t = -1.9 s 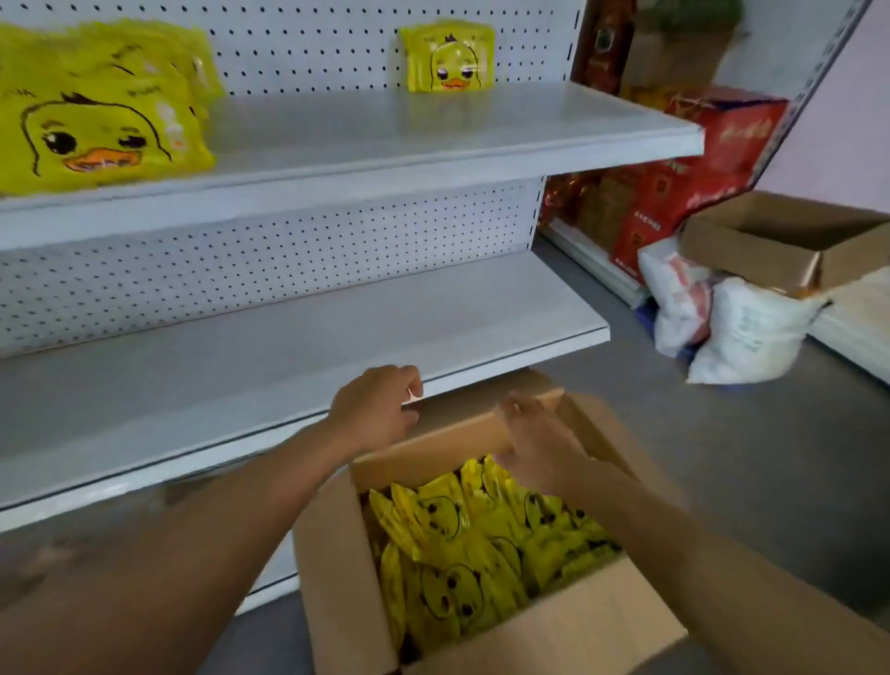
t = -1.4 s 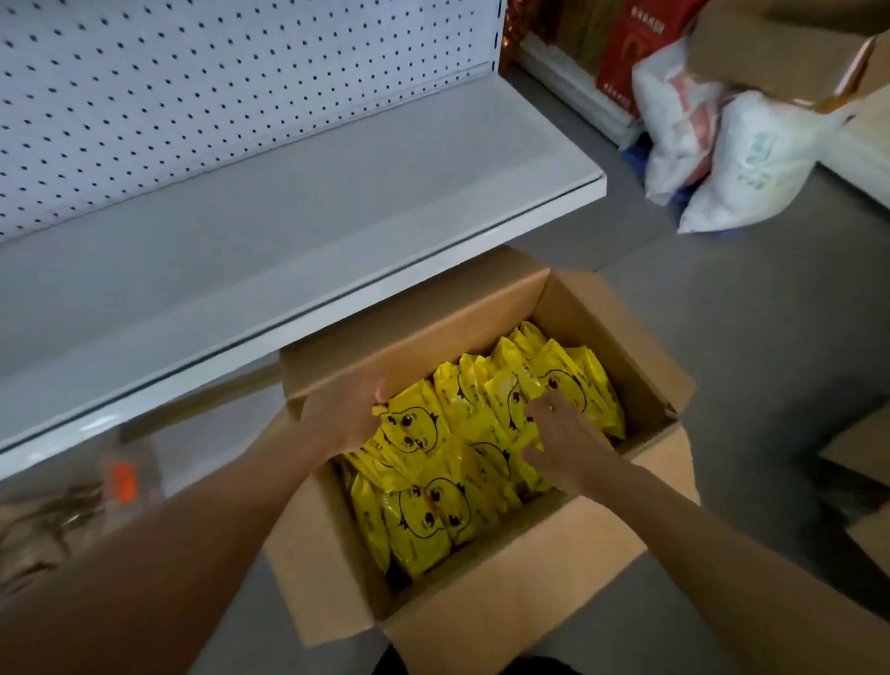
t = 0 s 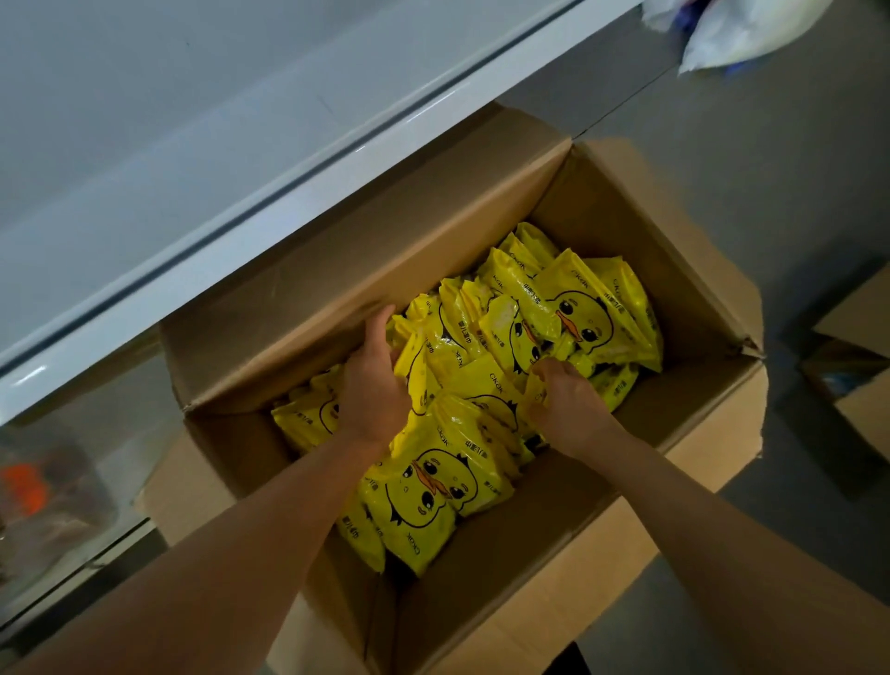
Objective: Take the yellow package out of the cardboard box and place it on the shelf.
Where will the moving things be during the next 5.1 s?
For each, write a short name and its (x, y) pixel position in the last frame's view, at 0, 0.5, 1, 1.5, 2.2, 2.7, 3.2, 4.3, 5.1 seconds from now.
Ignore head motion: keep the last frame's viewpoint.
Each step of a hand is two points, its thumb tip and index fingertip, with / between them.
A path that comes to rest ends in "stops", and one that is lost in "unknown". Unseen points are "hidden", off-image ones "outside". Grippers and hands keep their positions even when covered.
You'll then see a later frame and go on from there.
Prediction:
yellow duck wipes pack: (413, 369) (401, 386) (395, 390) (414, 384) (406, 392) hidden hidden hidden hidden
yellow duck wipes pack: (456, 466) (453, 466) (472, 457) (487, 390) (561, 364) hidden hidden hidden hidden
left hand: (401, 375)/(388, 306) (377, 364)/(378, 372) (368, 364)/(362, 377) (394, 367)/(395, 369) (370, 362)/(383, 373) unknown
right hand: (532, 402)/(535, 368) (492, 461)/(485, 432) (485, 435)/(489, 428) (507, 379)/(534, 372) (619, 316)/(599, 308) unknown

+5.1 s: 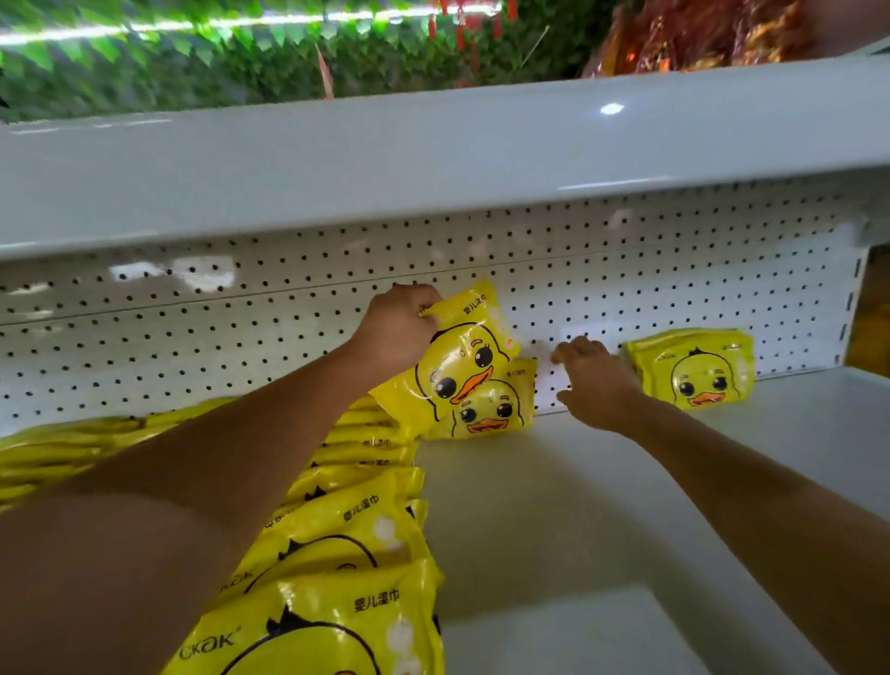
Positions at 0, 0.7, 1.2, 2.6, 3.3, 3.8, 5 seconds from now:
yellow duck wipes pack: (449, 365) (485, 415) stops
left hand: (431, 315)/(444, 315) (482, 372)/(491, 355) (466, 392)/(489, 352) outside outside outside outside
right hand: (557, 388)/(554, 352) (604, 423)/(606, 384) (616, 464)/(620, 399) unknown

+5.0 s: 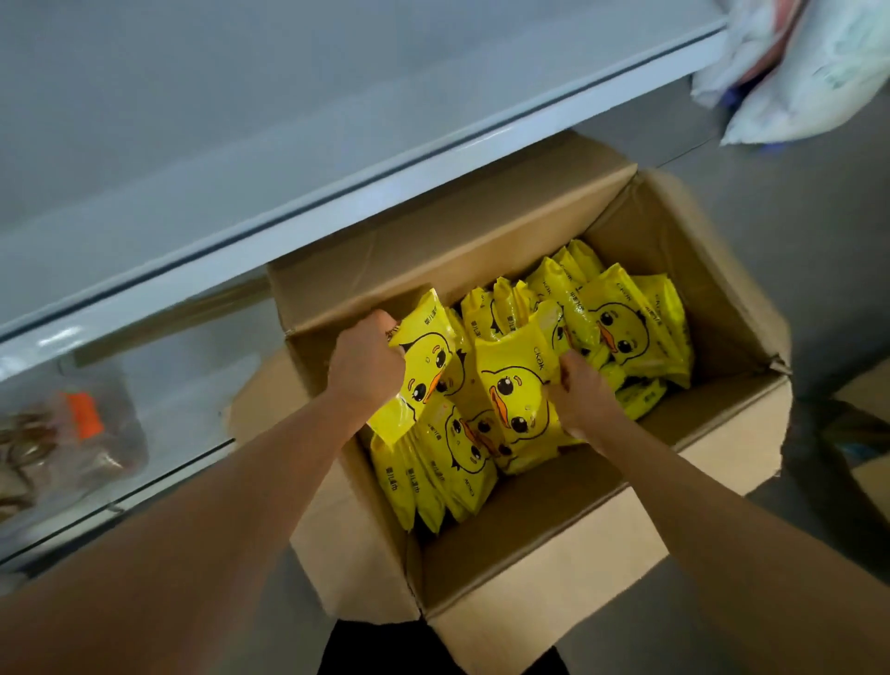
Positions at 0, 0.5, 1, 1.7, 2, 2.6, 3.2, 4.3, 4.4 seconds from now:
yellow duck wipes pack: (421, 369) (419, 191) hidden hidden hidden hidden hidden hidden hidden
yellow duck wipes pack: (519, 387) (688, 192) hidden hidden hidden hidden hidden hidden hidden
left hand: (396, 341)/(394, 323) (386, 104)/(399, 108) unknown
right hand: (545, 382)/(552, 372) (837, 104)/(788, 132) unknown

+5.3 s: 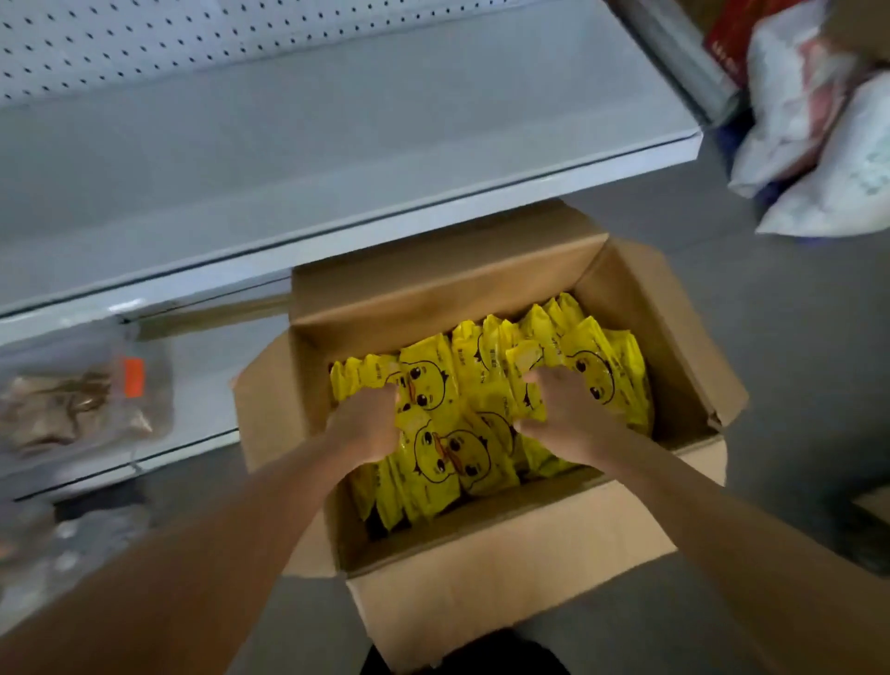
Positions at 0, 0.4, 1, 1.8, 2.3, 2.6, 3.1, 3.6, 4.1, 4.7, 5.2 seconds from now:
yellow duck wipes pack: (428, 466) (430, 453) (426, 416) (391, 387) (374, 374) (329, 316) hidden hidden hidden hidden outside
yellow duck wipes pack: (476, 452) (476, 452) (476, 452) (463, 455) (510, 354) (577, 276) hidden hidden hidden hidden hidden
left hand: (395, 429)/(392, 397) (419, 452)/(407, 448) (414, 414)/(404, 396) (382, 368)/(379, 369) (360, 339)/(363, 327) (297, 253)/(309, 250) unknown
right hand: (510, 417)/(524, 373) (527, 433)/(539, 399) (518, 440)/(516, 421) (486, 447)/(489, 449) (558, 331)/(547, 322) (658, 204)/(632, 196) unknown

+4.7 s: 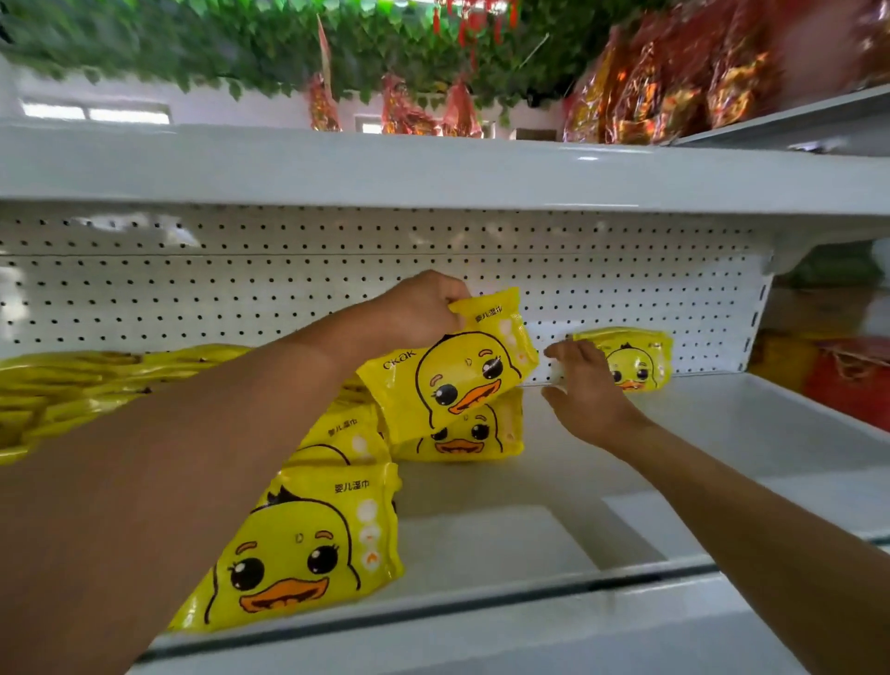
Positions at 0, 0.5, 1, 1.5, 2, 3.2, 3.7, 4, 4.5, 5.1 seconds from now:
yellow duck wipes pack: (452, 369) (468, 438) stops
left hand: (466, 316)/(475, 318) (482, 397)/(488, 384) (473, 399)/(478, 359) outside/(673, 605) outside outside outside outside outside outside
right hand: (545, 390)/(548, 352) (575, 427)/(582, 391) (590, 460)/(600, 396) outside/(793, 634) outside outside outside outside outside outside

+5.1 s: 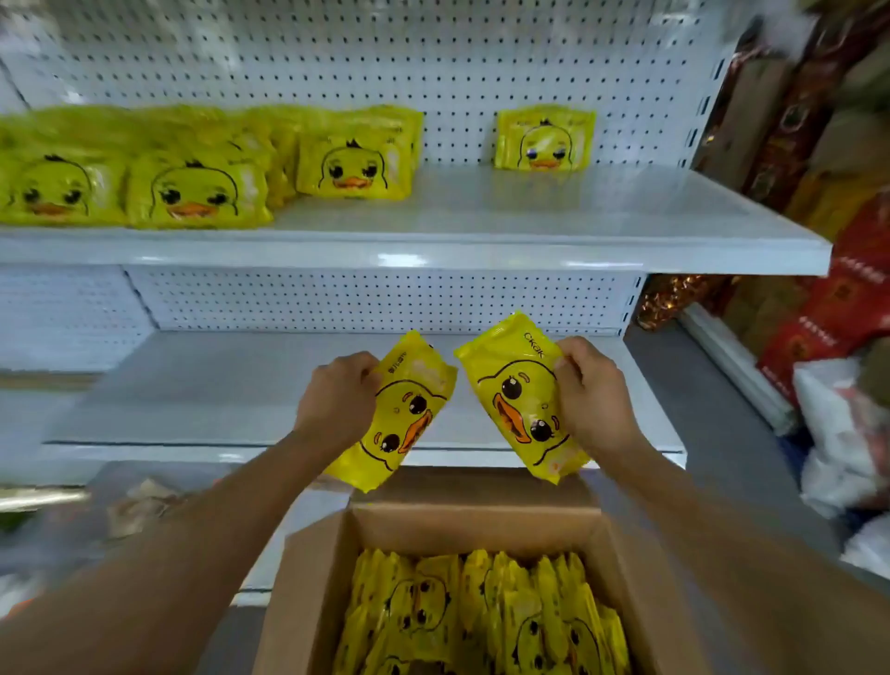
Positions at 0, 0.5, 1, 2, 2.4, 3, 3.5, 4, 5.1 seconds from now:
yellow duck wipes pack: (396, 413) (300, 224) (185, 108) (332, 148) (343, 163) (345, 177) (345, 177) hidden hidden
yellow duck wipes pack: (526, 399) (485, 221) (365, 179) hidden hidden hidden hidden hidden hidden
left hand: (371, 371)/(381, 382) (281, 181)/(287, 204) (173, 77)/(188, 98) (354, 120)/(362, 136) (360, 135)/(369, 138) (351, 155)/(358, 128) (426, 322)/(433, 286) (398, 537)/(405, 505) (440, 574)/(459, 572)
right hand: (561, 357)/(546, 365) (508, 161)/(501, 175) (364, 128)/(354, 127) (447, 159)/(455, 141) (447, 177)/(460, 159) (451, 198)/(471, 160) (482, 356)/(499, 306) (507, 555)/(524, 513) (548, 636)/(552, 604)

